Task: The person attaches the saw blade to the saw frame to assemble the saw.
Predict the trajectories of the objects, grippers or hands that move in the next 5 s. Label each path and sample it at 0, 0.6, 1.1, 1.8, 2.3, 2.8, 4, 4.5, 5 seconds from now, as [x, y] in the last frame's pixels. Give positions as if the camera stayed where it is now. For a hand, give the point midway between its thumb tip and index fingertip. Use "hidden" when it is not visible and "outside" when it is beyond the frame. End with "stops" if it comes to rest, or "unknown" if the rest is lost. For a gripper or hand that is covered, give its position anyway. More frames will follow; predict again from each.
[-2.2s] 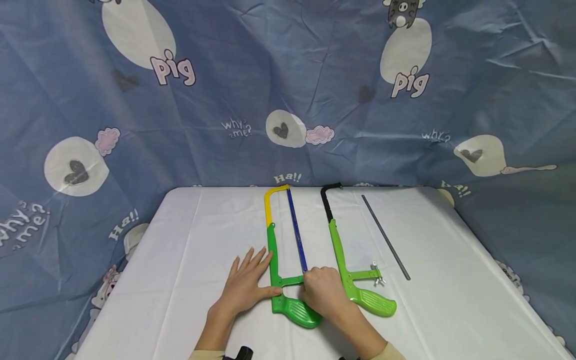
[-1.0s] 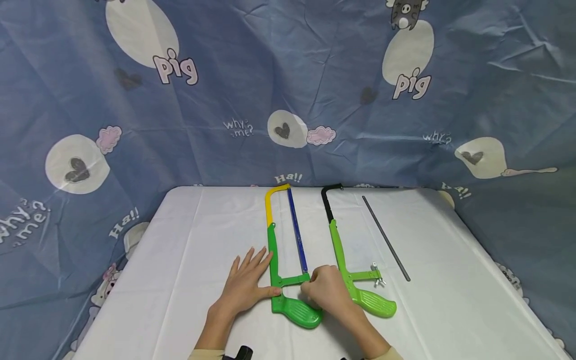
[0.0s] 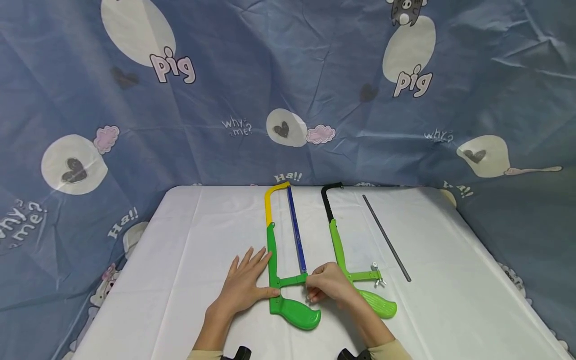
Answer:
right hand: [302, 288] [300, 287] [299, 286] [299, 287] [302, 290] [305, 290] [308, 282] [317, 274] [335, 264]

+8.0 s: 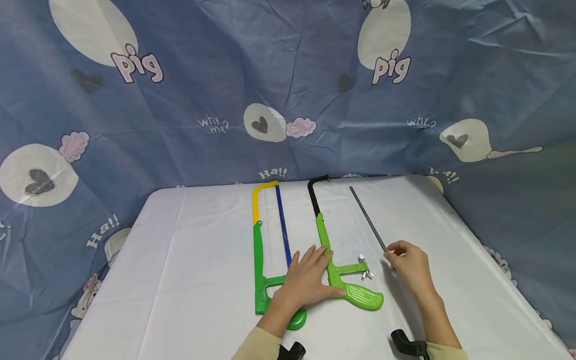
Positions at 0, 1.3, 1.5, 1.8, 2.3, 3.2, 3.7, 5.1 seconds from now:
gray saw blade: [373, 228] [373, 230] [372, 230] [370, 230] [365, 223] [353, 219] [350, 216] [345, 219]
right hand: [380, 251] [386, 264] [384, 263] [378, 255] [374, 248] [363, 242] [360, 238] [351, 244]

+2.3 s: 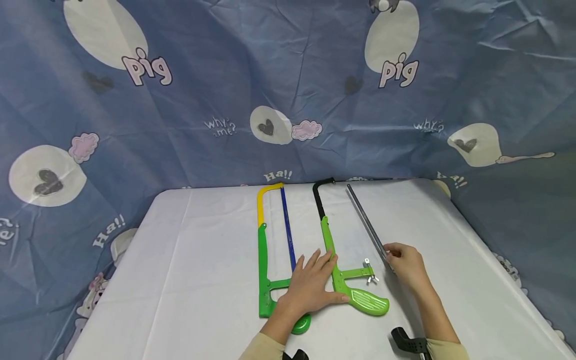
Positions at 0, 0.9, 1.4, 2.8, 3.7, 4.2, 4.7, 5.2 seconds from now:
gray saw blade: [371, 227] [359, 222] [356, 219] [351, 222] stops
right hand: [380, 252] [369, 246] [365, 242] [356, 248] [356, 250] [358, 251] [360, 256] [363, 267]

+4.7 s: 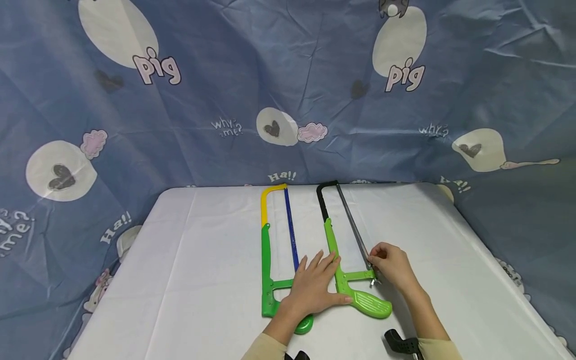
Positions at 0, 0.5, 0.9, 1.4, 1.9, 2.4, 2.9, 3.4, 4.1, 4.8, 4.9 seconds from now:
right hand: [364, 258] [367, 269] [366, 280] [365, 285] [365, 283] [365, 283] [368, 282] [368, 281] [371, 279] stops

